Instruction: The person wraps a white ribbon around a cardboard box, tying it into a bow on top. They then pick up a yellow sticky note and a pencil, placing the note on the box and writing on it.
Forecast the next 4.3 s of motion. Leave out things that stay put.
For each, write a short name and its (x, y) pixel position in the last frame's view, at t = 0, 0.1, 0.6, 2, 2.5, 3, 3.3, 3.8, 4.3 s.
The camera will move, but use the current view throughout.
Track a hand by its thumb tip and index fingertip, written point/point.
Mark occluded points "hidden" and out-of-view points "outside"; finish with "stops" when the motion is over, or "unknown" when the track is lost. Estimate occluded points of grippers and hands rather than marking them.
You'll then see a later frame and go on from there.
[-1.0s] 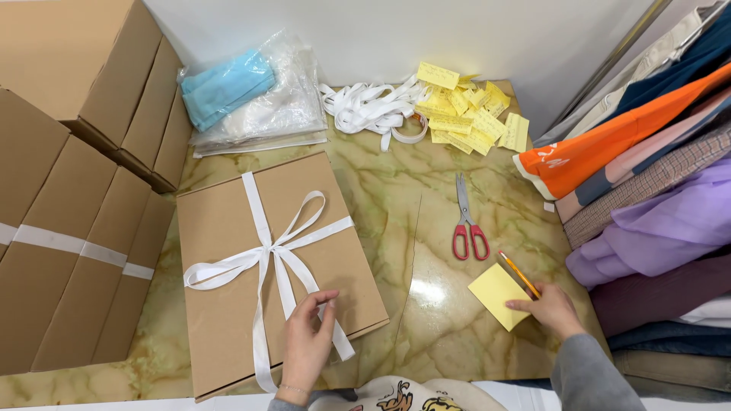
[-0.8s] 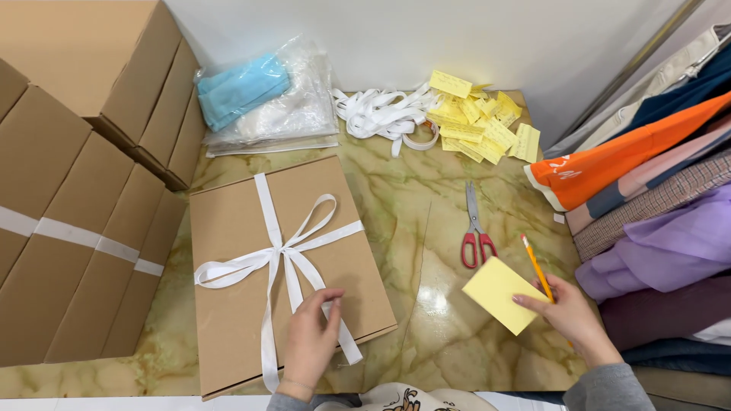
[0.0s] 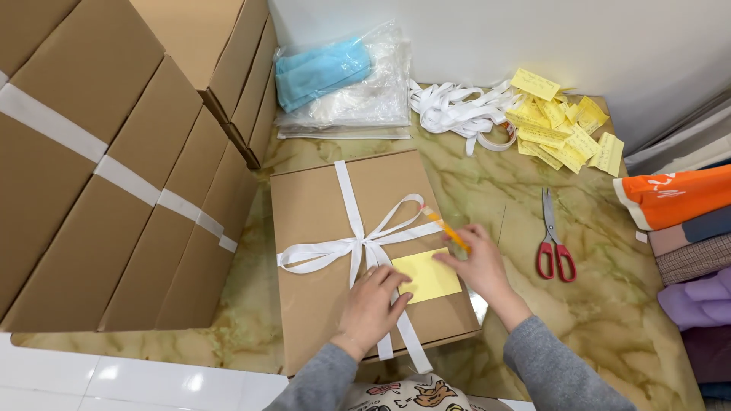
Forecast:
orange-yellow pencil: (450, 233) (481, 230) (472, 265) (459, 272) (458, 274) (457, 274) (458, 274) (459, 278) (532, 296)
left hand: (407, 296)/(407, 282) (409, 298)/(407, 267) (412, 296)/(401, 264) (402, 289)/(396, 277) stops
right hand: (437, 253)/(442, 243) (460, 234)/(456, 254) (429, 242)/(428, 252) (410, 252)/(420, 272) (412, 252)/(422, 274) (414, 252)/(424, 273) (415, 252)/(425, 274) (418, 252)/(427, 274) (479, 254)/(482, 274)

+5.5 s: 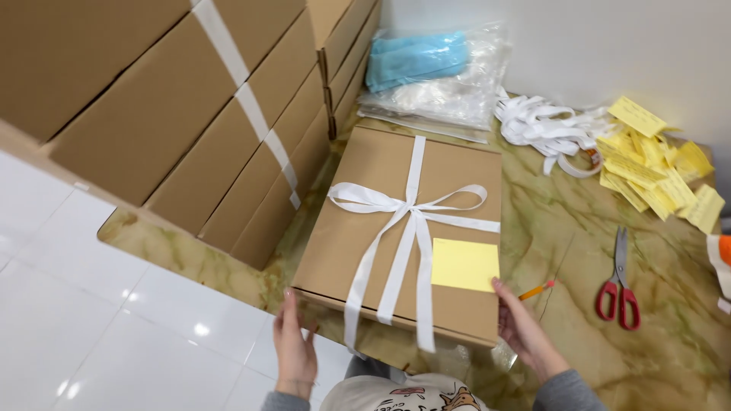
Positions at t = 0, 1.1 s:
left hand: (294, 293)/(302, 296) (391, 313)/(390, 320)

